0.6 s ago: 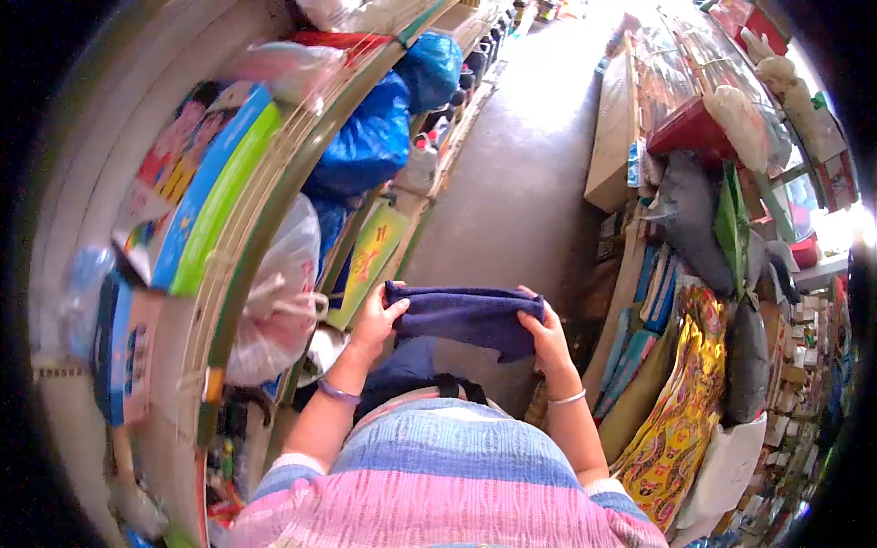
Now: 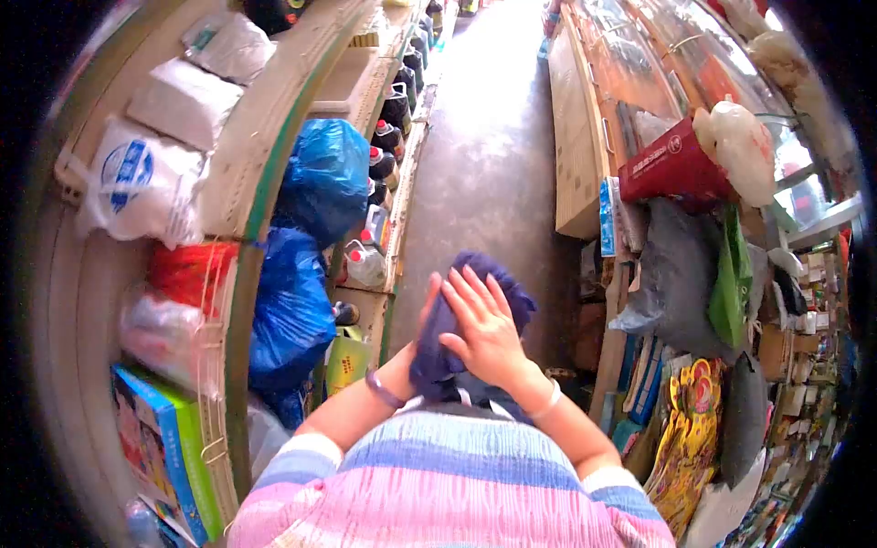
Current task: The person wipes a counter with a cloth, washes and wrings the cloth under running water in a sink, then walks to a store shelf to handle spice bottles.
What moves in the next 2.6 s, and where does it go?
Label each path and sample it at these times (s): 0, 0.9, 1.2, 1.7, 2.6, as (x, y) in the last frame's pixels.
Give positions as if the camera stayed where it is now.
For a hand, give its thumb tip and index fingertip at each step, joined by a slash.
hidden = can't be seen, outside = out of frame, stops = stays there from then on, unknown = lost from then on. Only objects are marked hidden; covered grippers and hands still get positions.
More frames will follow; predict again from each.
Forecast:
dark blue cloth: (469, 318) (497, 34) (510, 14) outside outside
left hand: (423, 278)/(474, 282) (496, 11)/(509, 21) (518, 4)/(516, 7) outside outside
right hand: (447, 335)/(456, 283) (509, 38)/(497, 43) (520, 15)/(502, 19) outside outside

